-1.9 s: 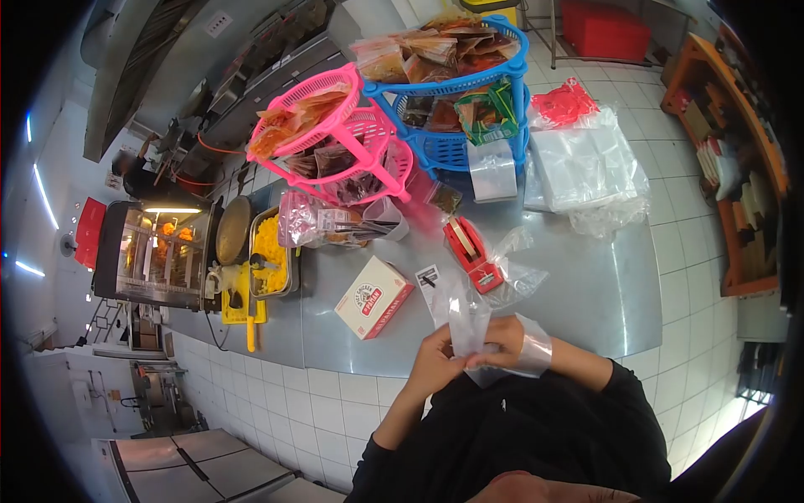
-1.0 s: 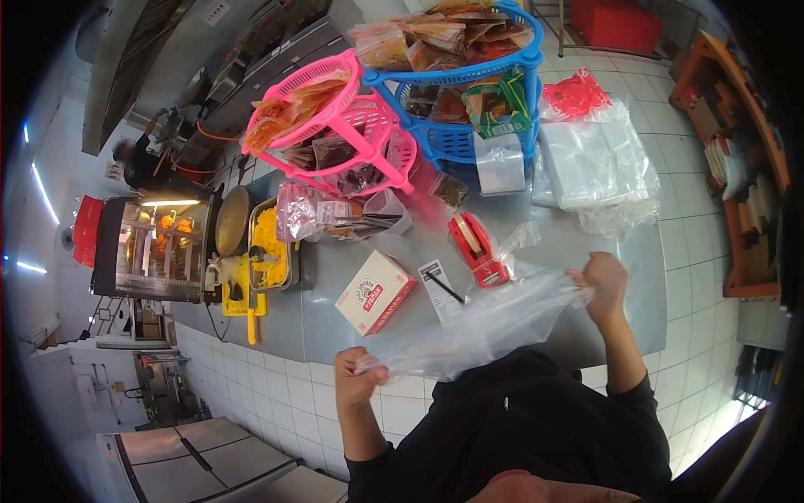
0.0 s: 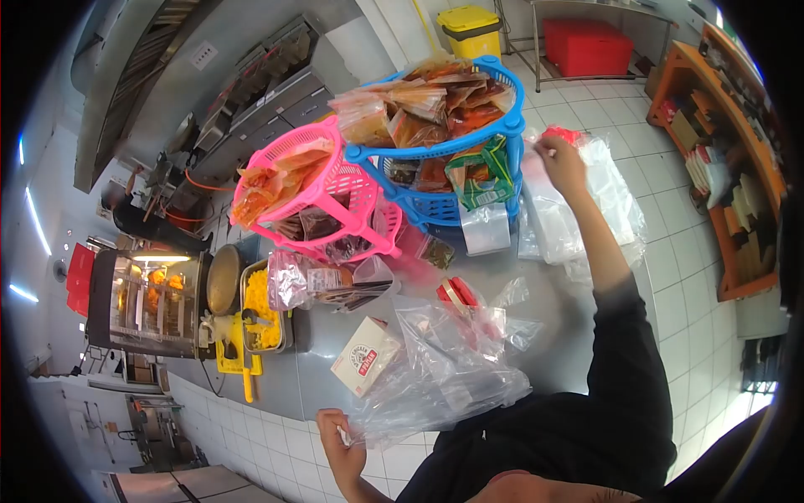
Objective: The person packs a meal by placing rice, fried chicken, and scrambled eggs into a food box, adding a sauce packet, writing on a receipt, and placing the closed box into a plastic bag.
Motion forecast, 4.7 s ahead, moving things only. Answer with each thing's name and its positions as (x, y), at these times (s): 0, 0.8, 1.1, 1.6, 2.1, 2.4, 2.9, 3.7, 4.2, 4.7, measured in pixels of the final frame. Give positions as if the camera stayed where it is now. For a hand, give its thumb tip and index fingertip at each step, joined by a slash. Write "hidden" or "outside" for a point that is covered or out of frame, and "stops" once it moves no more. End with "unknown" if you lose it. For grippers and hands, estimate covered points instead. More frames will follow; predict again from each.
white and red food box: (366, 356) (366, 356) (366, 356) (366, 356) (366, 356) (366, 356) (368, 354) (286, 432) (312, 430) (354, 400)
clear plastic carrier bag: (440, 375) (509, 473) (529, 488) (529, 488) (528, 426) (480, 465) (292, 478) (246, 452) (274, 448) (298, 414)
red printed plastic packet: (560, 138) (571, 252) (531, 281) (520, 252) (501, 242) stops
left hand: (362, 432)/(358, 425) (482, 425)/(481, 390) (573, 339)/(547, 280) (537, 295)/(503, 261) (504, 444)/(515, 434) outside (271, 479)/(275, 463) (227, 462)/(226, 434) (255, 449)/(258, 440) (326, 415)/(323, 406)
right hand: (536, 154)/(539, 154) (617, 244)/(613, 237) (603, 352)/(598, 345) unknown

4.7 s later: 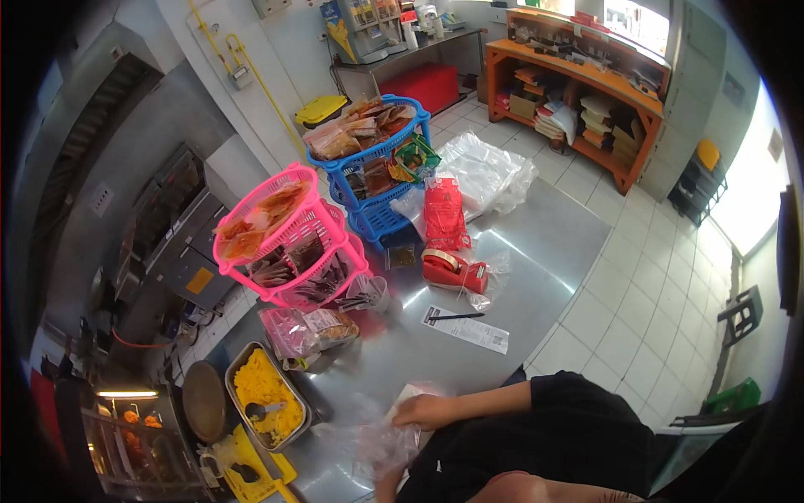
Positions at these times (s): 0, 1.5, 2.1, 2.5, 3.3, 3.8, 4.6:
white and red food box: (415, 415) (430, 409) (411, 424) (389, 407) (399, 417) (385, 421) (385, 421)
clear plastic carrier bag: (379, 443) (423, 428) (415, 423) (344, 392) (391, 424) (410, 431) (403, 436)
left hand: (405, 431)/(395, 426) (434, 434)/(418, 411) (409, 419)/(399, 407) (376, 410)/(372, 400) (394, 436)/(376, 424) (395, 438)/(394, 425) (394, 441)/(393, 430)
right hand: (413, 425)/(396, 415) (408, 461)/(388, 460) (432, 431)/(417, 408) (418, 450)/(412, 452) (363, 276)/(359, 275) (361, 286)/(362, 282) (384, 354)/(385, 354)

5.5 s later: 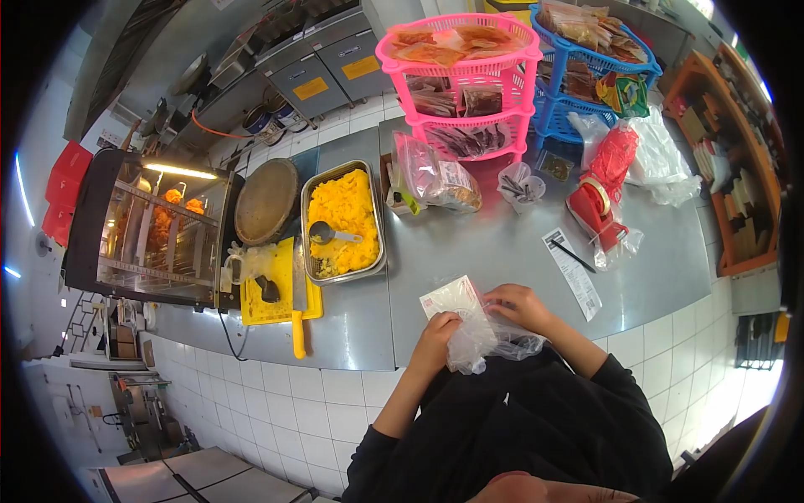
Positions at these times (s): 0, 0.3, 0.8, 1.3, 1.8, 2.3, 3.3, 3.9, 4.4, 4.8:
clear plastic carrier bag: (481, 337) (482, 343) (443, 302) (430, 305) (422, 305) (422, 304) (426, 317) (419, 307) (423, 320) (469, 332)
thin red tie: (490, 303) hidden hidden hidden (454, 319) (456, 320) (455, 322) (453, 320) (458, 322) hidden
left hand: (462, 339)/(462, 325) (459, 337)/(463, 325) (460, 325)/(455, 312) (452, 323)/(446, 308) (452, 323)/(447, 311) (454, 324)/(451, 313) (456, 325)/(452, 320) (455, 323)/(450, 315) (459, 330)/(458, 320) (467, 334)/(463, 327)
right hand: (494, 309)/(489, 300) (488, 311)/(484, 303) (471, 341)/(462, 329) (467, 325)/(460, 323) (460, 325)/(472, 303) (462, 324)/(475, 305) (471, 336)/(465, 322) (466, 330)/(461, 319) (468, 324)/(473, 298) (479, 317)/(477, 310)

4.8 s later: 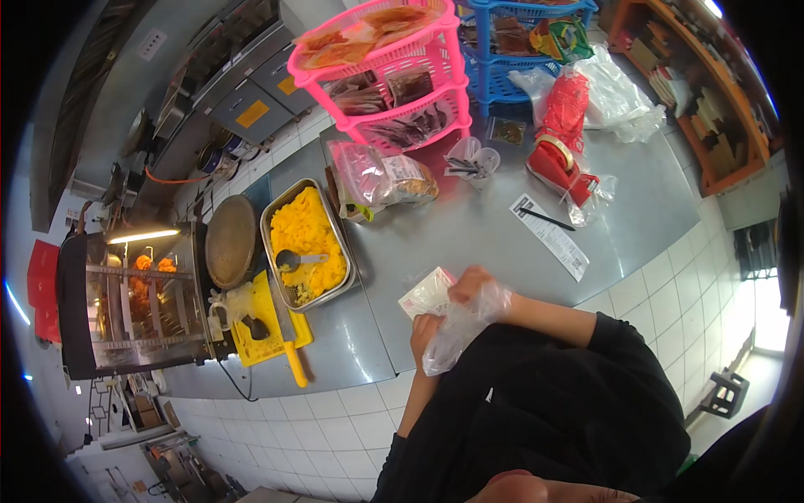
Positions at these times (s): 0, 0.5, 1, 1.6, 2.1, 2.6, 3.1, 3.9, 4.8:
clear plastic carrier bag: (456, 324) (403, 322) (387, 311) (394, 306) stops
white paper receipt: (550, 236) (550, 236) (553, 236) (513, 264) (588, 258) (610, 250) (601, 250) (412, 331) (422, 341)
left hand: (453, 328)/(448, 321) (423, 320)/(407, 312) (385, 313)/(350, 309) (526, 256)/(517, 241) (618, 252)/(616, 243) (643, 242)/(637, 237) (617, 215)/(621, 219) (406, 348)/(404, 342) (401, 313)/(387, 304)
right hand: (460, 309)/(456, 302) (457, 327)/(454, 324) (551, 291)/(553, 281) (553, 296)/(553, 290) (583, 177)/(578, 181) (645, 255)/(642, 262) (645, 255)/(641, 264) (449, 322)/(455, 320) (603, 307)/(605, 298)

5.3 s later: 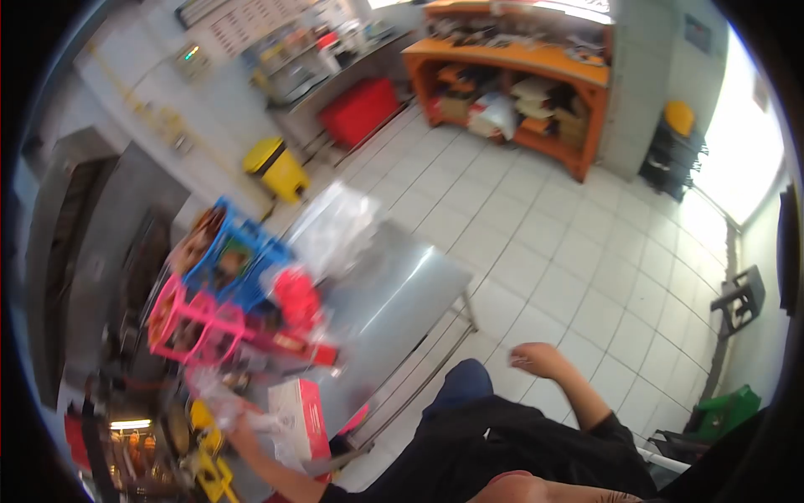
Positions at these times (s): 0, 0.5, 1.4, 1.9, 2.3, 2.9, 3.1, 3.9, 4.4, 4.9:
white and red food box: (299, 421) (492, 181) (557, 56) (550, 51) stops
clear plastic carrier bag: (258, 417) (481, 156) (557, 51) (546, 44) stops
left hand: (243, 408)/(231, 401) (489, 154)/(487, 149) (483, 103)/(478, 103) (439, 79)/(434, 83) (447, 50)/(448, 51) (441, 38)/(442, 38) (440, 36)/(442, 36) (423, 39)/(425, 39) (443, 42)/(443, 41) (443, 44)/(442, 37)
right hand: (514, 364)/(515, 358) (536, 190)/(530, 182) (551, 40)/(553, 40) (508, 38)/(513, 37) (506, 27)/(510, 27) (501, 29)/(504, 28) (498, 31)/(502, 29) (498, 36)/(502, 35) (451, 38)/(457, 37) (446, 42)/(451, 40)

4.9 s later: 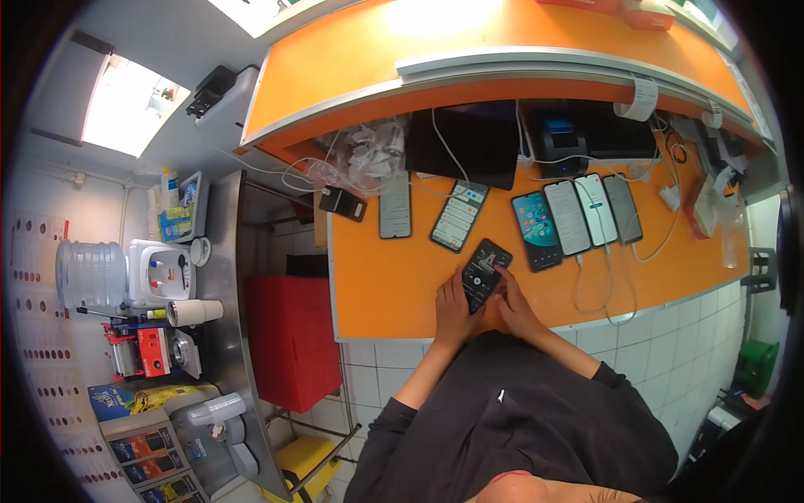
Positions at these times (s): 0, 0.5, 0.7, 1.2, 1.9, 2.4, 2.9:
black smartphone with dark screen: (481, 274) (363, 302) (354, 297) (351, 295) (352, 297) (351, 298) (353, 316)
left hand: (482, 306)/(452, 267) (380, 320)/(335, 309) (365, 289)/(322, 275) (362, 280)/(327, 258) (341, 281)/(327, 263) (343, 289)/(333, 267) (406, 344)/(384, 330)
right hand: (495, 299)/(497, 270) (450, 303)/(446, 277) (447, 302)/(444, 277) (449, 295)/(450, 270) (450, 292)/(450, 272) (450, 292)/(450, 274) (523, 394)/(533, 380)

